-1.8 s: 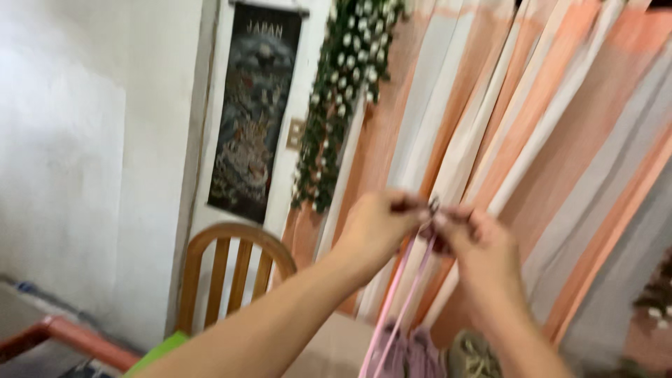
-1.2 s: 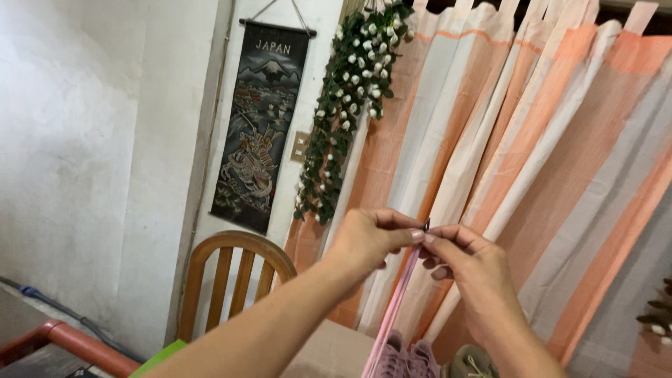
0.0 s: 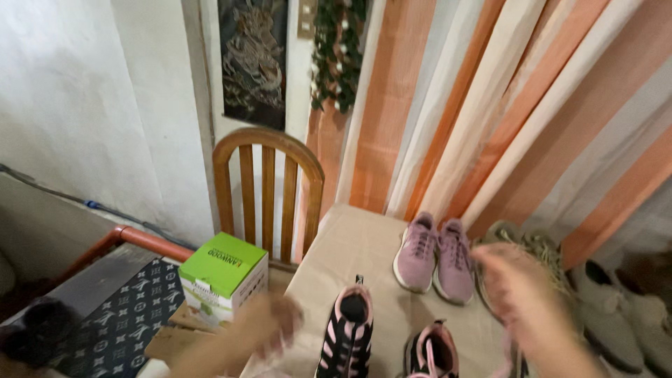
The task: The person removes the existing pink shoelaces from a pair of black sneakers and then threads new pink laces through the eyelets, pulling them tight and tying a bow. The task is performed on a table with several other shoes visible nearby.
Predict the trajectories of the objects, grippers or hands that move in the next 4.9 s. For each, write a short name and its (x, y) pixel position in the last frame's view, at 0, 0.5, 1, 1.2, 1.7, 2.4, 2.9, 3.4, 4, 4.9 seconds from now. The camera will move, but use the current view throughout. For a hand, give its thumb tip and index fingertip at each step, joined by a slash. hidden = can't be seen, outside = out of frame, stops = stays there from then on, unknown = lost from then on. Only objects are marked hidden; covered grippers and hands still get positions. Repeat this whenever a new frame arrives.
black and pink sneaker: (345, 344) (358, 344) (365, 340) (378, 345) (407, 354) (397, 357) (390, 354) stops
pink shoelace: (507, 352) outside outside outside outside outside outside outside stops
left hand: (289, 321)/(296, 323) outside (336, 375)/(340, 368) outside/(347, 373) outside outside outside/(352, 375) outside stops
right hand: (487, 258)/(481, 259) (368, 358)/(367, 364) outside outside outside outside outside outside outside outside

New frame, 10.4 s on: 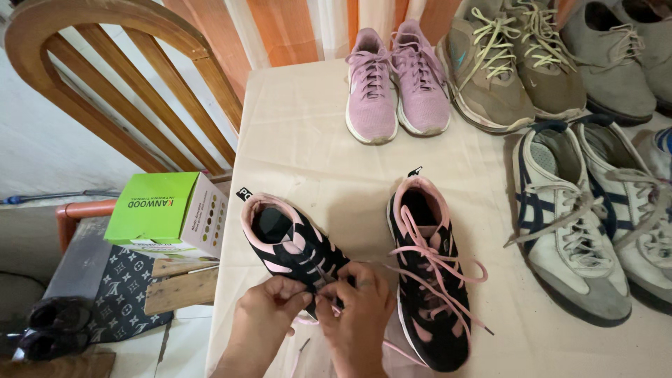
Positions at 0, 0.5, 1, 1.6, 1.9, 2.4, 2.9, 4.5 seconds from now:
black and pink sneaker: (307, 259) (305, 261) (304, 261) (306, 259) (306, 260) (308, 260) (307, 261) (299, 275)
pink shoelace: (318, 290) (318, 290) (318, 287) (318, 288) (318, 288) (319, 290) (315, 294) (283, 294)
left hand: (309, 293)/(303, 294) (307, 295)/(304, 287) (305, 292)/(307, 296) (304, 292)/(307, 296) (305, 293)/(309, 296) (309, 294)/(309, 284) (308, 299)/(305, 289) (232, 295)/(228, 271)
right hand: (319, 298)/(325, 296) (317, 305)/(325, 301) (326, 295)/(331, 291) (325, 304)/(329, 300) (324, 302)/(328, 298) (320, 298)/(326, 294) (317, 302)/(324, 294) (327, 323)/(337, 271)

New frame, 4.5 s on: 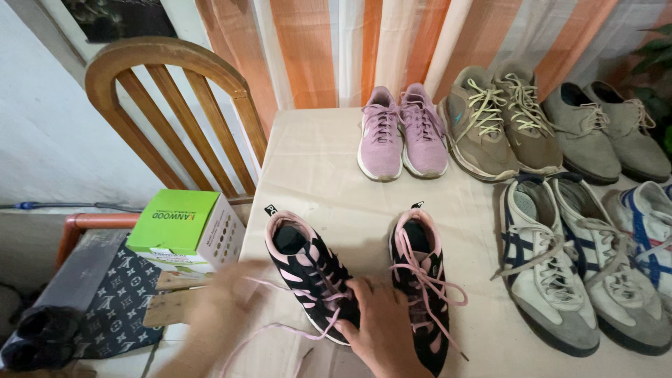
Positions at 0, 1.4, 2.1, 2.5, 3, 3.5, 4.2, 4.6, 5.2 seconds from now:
black and pink sneaker: (317, 281) (310, 290) (305, 295) (305, 295) (305, 295) (305, 295) (311, 291) (313, 286) (315, 285)
pink shoelace: (299, 299) (294, 312) (265, 240) (256, 193) (304, 286) (337, 299) (331, 312) stops
left hand: (255, 295)/(254, 273) (291, 341)/(288, 319) (227, 195)/(245, 196) (230, 174)/(252, 175) (260, 248)/(259, 245) (325, 294)/(318, 292) (324, 302)/(330, 301) stops
right hand: (338, 327)/(350, 281) (317, 341)/(352, 275) (283, 258)/(274, 253) (273, 208)/(265, 216) (342, 330)/(344, 316) (351, 306)/(351, 316) (346, 309)/(350, 316) (344, 313)/(350, 308) (344, 314)/(350, 310)

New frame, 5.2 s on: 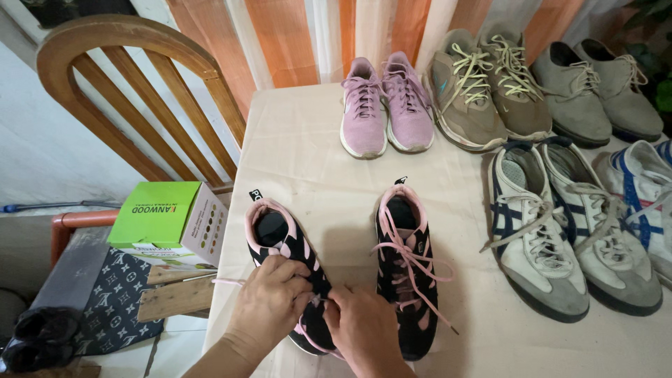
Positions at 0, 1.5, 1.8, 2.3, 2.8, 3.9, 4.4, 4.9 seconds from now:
black and pink sneaker: (294, 275) (314, 260) (311, 259) (307, 260) (302, 261) (297, 267) (290, 268) (283, 270)
pink shoelace: (316, 299) (334, 277) (332, 277) (325, 275) (322, 279) (229, 164) (299, 256) (308, 259)
left hand: (309, 295)/(308, 289) (327, 270)/(330, 261) (326, 268)/(326, 261) (321, 270)/(324, 261) (321, 271)/(322, 263) outside (271, 292)/(271, 268) (268, 285)/(262, 281)
right hand: (327, 303)/(334, 298) (344, 273)/(347, 271) (346, 278)/(349, 278) (333, 270)/(340, 273) (333, 280)/(339, 277) (337, 293)/(343, 278) (309, 268)/(317, 262) (317, 255)/(318, 258)

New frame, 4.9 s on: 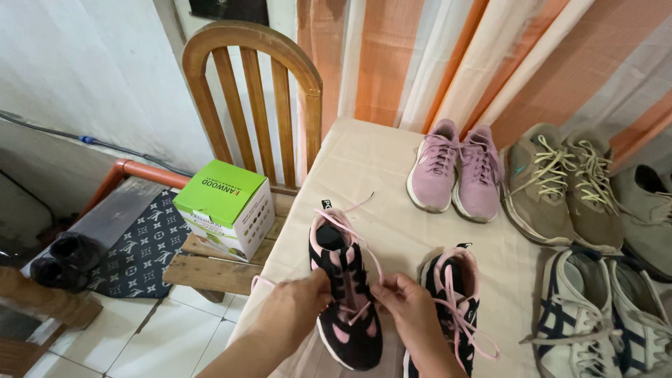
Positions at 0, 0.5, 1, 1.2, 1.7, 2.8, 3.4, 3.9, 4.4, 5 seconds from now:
black and pink sneaker: (344, 291) (337, 297) (329, 298) stops
pink shoelace: (368, 289) (349, 294) (338, 275) (342, 272) (349, 290) (340, 288) (337, 285) (338, 268) (411, 270) (389, 273)
left hand: (327, 299)/(322, 293) (324, 309)/(326, 294) (326, 299)/(323, 283) (323, 292)/(318, 282) (380, 243)/(399, 233) (318, 271)/(320, 261) (350, 263)/(353, 252) (306, 230)/(309, 226) (492, 205)/(495, 180) (368, 281)/(376, 280)
right hand: (376, 288)/(373, 290) (359, 288)/(362, 294) (347, 281)/(353, 285) (353, 273)/(351, 278) (348, 292)/(338, 286) (465, 241)/(501, 223) (350, 278)/(351, 253) (358, 281)/(355, 260) (371, 308)/(373, 311) (423, 260)/(412, 279)

